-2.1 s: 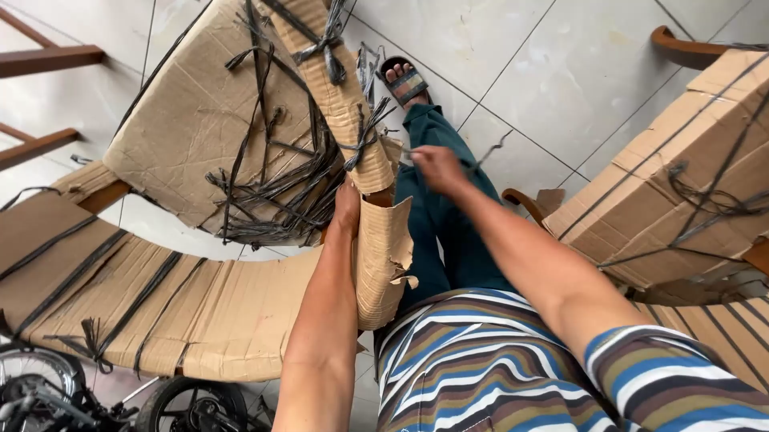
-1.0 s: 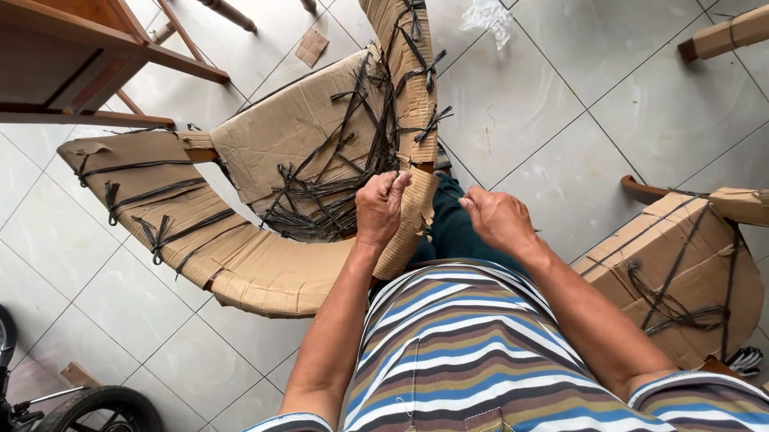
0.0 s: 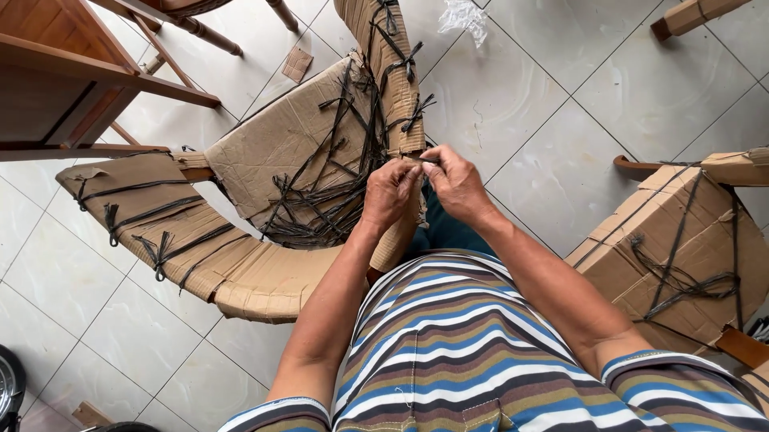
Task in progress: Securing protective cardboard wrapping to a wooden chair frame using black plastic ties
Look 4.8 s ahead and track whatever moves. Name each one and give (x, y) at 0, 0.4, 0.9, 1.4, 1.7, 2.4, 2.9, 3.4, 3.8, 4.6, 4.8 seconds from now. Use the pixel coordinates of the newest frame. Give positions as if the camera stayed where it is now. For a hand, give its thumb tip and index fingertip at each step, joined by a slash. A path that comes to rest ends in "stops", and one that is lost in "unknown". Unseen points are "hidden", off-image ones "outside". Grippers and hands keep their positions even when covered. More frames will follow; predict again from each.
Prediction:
black plastic tie: (423, 161) (413, 162) (414, 157) (444, 165) (450, 166) (409, 166) (411, 177) (422, 178) (448, 177) (407, 158) (404, 155)
left hand: (419, 166)/(424, 168) (422, 178)/(420, 187) (423, 172)/(417, 190) (421, 169)/(420, 177) (417, 170)/(419, 176) (408, 155)/(404, 172) (412, 181)/(407, 177) (396, 177)/(398, 181) (426, 177)/(422, 175) (421, 165)/(420, 168) (415, 164)/(412, 163)
right hand: (427, 164)/(421, 161) (411, 165)/(403, 157) (419, 162)/(416, 153) (480, 151)/(480, 153) (502, 155)/(509, 148) (415, 180)/(410, 173) (413, 181)/(408, 183) (467, 178)/(463, 184) (483, 175)/(486, 187) (425, 165)/(421, 166) (422, 169)/(421, 169)

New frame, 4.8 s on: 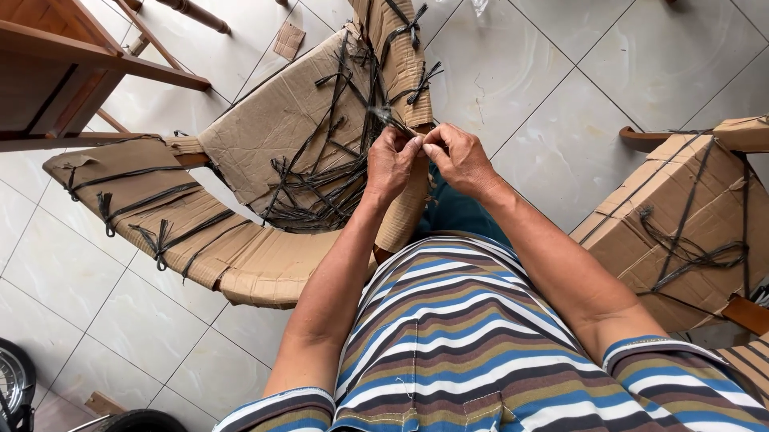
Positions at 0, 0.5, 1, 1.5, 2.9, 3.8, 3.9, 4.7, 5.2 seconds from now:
black plastic tie: (406, 130) (410, 137) (414, 141) (414, 140) hidden hidden hidden (415, 147) (415, 147)
black plastic tie: hidden hidden hidden hidden hidden (301, 181) (298, 185) (290, 162) (363, 217)
left hand: (418, 139)/(414, 138) (416, 155)/(403, 127) (415, 153)/(413, 142) (421, 157)/(413, 162) (336, 247)/(329, 243) (319, 249)/(316, 244) (321, 248)/(318, 244) (335, 242)/(304, 227) (294, 210)/(324, 183)
right hand: (425, 144)/(425, 144) (419, 142)/(414, 141) (421, 145)/(419, 155) (423, 144)/(421, 147) (328, 176)/(325, 176) (310, 190)/(312, 192) (309, 189)/(306, 189) (298, 179)/(295, 182) (381, 219)/(383, 231)

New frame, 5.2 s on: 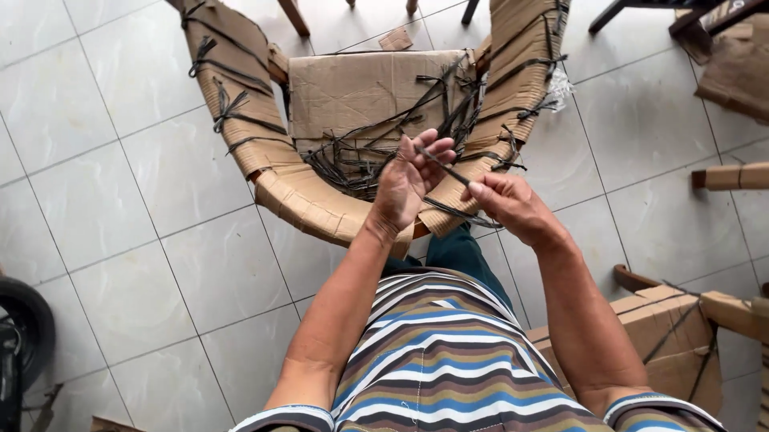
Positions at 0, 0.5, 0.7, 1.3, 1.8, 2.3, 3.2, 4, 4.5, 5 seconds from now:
black plastic tie: (454, 175) (497, 208) (495, 217) (469, 225) (500, 272) (478, 229) (452, 193) (491, 218) (501, 211) (502, 187)
left hand: (402, 136)/(436, 132) (382, 151)/(390, 171) (365, 147)/(369, 166) (463, 191)/(452, 207) (459, 213)/(465, 177) (457, 187)/(450, 194) (444, 193)/(446, 196) (435, 164)/(439, 172) (463, 167)/(466, 174) (507, 186)/(506, 193)
right hand: (471, 185)/(463, 197) (578, 233)/(570, 249) (599, 251)/(595, 269) (490, 241)/(475, 244) (538, 264)/(533, 256) (472, 216)/(465, 216) (471, 229)/(466, 233) (499, 222)/(490, 231) (515, 217)/(509, 226) (508, 182)/(509, 194)

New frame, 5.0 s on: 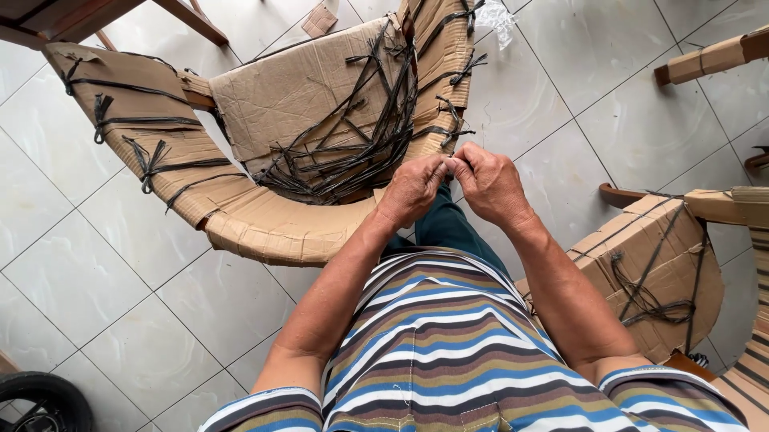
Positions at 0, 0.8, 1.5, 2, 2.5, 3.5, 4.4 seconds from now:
black plastic tie: (447, 164) (435, 160) (475, 159) (438, 159) (433, 152) (427, 171) (444, 165)
left hand: (451, 162)/(455, 167) (439, 158)/(439, 189) (442, 158)/(437, 168) (440, 155)/(431, 168) (438, 136)/(432, 148) (424, 178)/(414, 181) (442, 170)/(445, 169)
right hand: (450, 159)/(455, 170) (438, 159)/(438, 159) (525, 156)/(533, 150) (441, 169)/(446, 157) (439, 170)/(438, 175) (438, 171)/(438, 170) (449, 149)/(443, 162)

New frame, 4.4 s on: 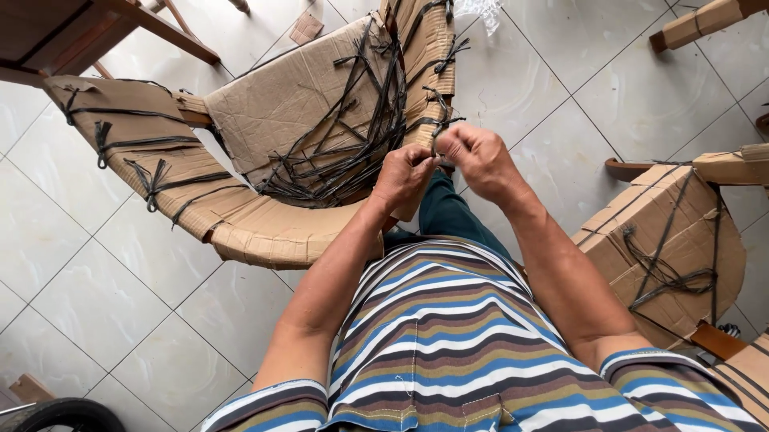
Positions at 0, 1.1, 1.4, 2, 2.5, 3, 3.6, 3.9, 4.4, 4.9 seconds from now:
black plastic tie: (436, 151) (423, 140) (421, 152) (424, 145) (422, 148) (433, 157) stops
black plastic tie: hidden hidden hidden hidden hidden hidden hidden hidden (372, 155) (342, 161)
left hand: (436, 157)/(438, 156) (427, 161)/(412, 133) (422, 165)/(415, 132) (423, 159)/(421, 156) (429, 162)/(422, 168) (389, 193)/(381, 184) (331, 206)/(325, 226) (323, 213)/(320, 225) (308, 208)/(314, 221) (321, 213)/(320, 223)
right hand: (437, 133)/(433, 147) (431, 151)/(435, 152) (432, 155)/(427, 153) (430, 157)/(429, 163) (430, 157)/(431, 158) (460, 153)/(460, 159) (361, 87)/(360, 89) (352, 130)/(349, 132) (381, 173)/(379, 166) (340, 162)/(345, 163)

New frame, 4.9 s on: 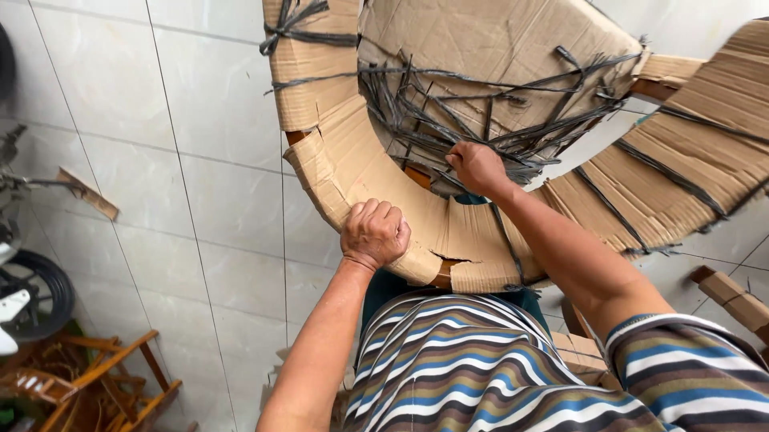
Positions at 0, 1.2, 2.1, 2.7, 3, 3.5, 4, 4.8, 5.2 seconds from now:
black plastic tie: (452, 154) (429, 169) (464, 231) (505, 298) (528, 279) (503, 293) (440, 282) (466, 334) (454, 317)
left hand: (400, 218)/(391, 225) (421, 192)/(432, 200) (426, 227)/(428, 234) (469, 322)/(484, 296) (414, 200)/(395, 208) (407, 195)/(387, 210) (417, 258)/(402, 257) (451, 313)/(446, 309) (457, 308)/(434, 299)
right hand: (450, 154)/(452, 155) (510, 235)/(538, 221) (527, 239)/(506, 238) (588, 301)/(570, 298) (706, 372)/(701, 372) (619, 368)/(658, 391) (462, 313)/(450, 306) (495, 359)/(526, 348) (459, 332)/(451, 325)

